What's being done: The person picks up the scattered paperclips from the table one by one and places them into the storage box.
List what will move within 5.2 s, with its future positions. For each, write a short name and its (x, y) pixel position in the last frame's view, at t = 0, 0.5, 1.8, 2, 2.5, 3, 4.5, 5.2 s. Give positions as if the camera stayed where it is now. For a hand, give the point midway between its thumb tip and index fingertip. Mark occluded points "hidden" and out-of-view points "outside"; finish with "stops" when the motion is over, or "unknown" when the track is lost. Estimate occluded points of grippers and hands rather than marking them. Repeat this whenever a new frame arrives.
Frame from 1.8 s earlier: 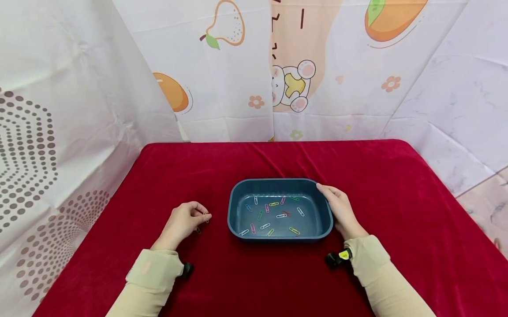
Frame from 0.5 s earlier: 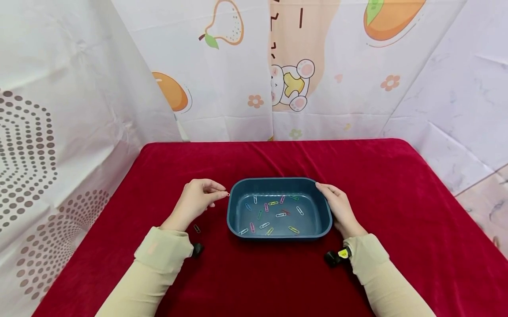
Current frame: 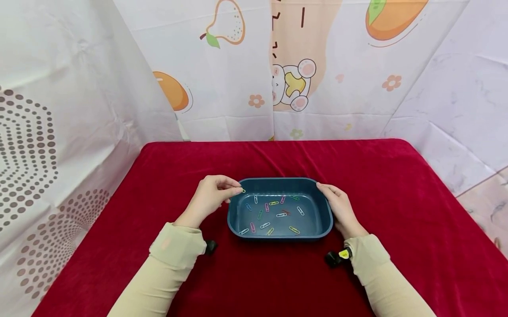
yellow paperclip: (244, 191) (262, 196) (300, 209) (304, 212) (313, 215) (317, 218) (312, 229) (312, 229)
left hand: (238, 190) (258, 196) (298, 207) (302, 209) (312, 213) (316, 216) (311, 212) (283, 203)

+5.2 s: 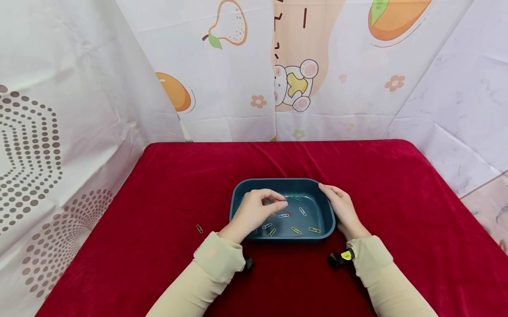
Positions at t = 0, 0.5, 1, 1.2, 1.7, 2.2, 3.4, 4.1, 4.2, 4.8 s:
left hand: (284, 204) (263, 199) (240, 196) (230, 197) (210, 203) (203, 212) (200, 224) (199, 225) (199, 225) (197, 230)

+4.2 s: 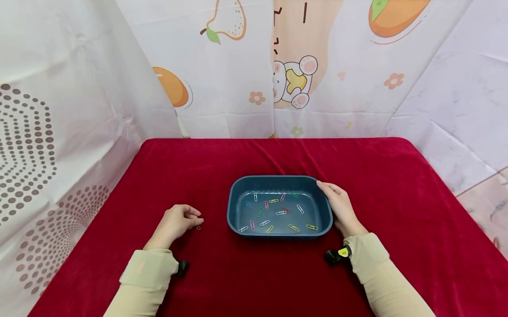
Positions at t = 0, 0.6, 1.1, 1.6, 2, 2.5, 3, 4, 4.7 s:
left hand: (196, 222) (195, 227) (195, 231) (195, 231) (197, 231) (206, 212) (218, 197) (249, 188) (272, 190)

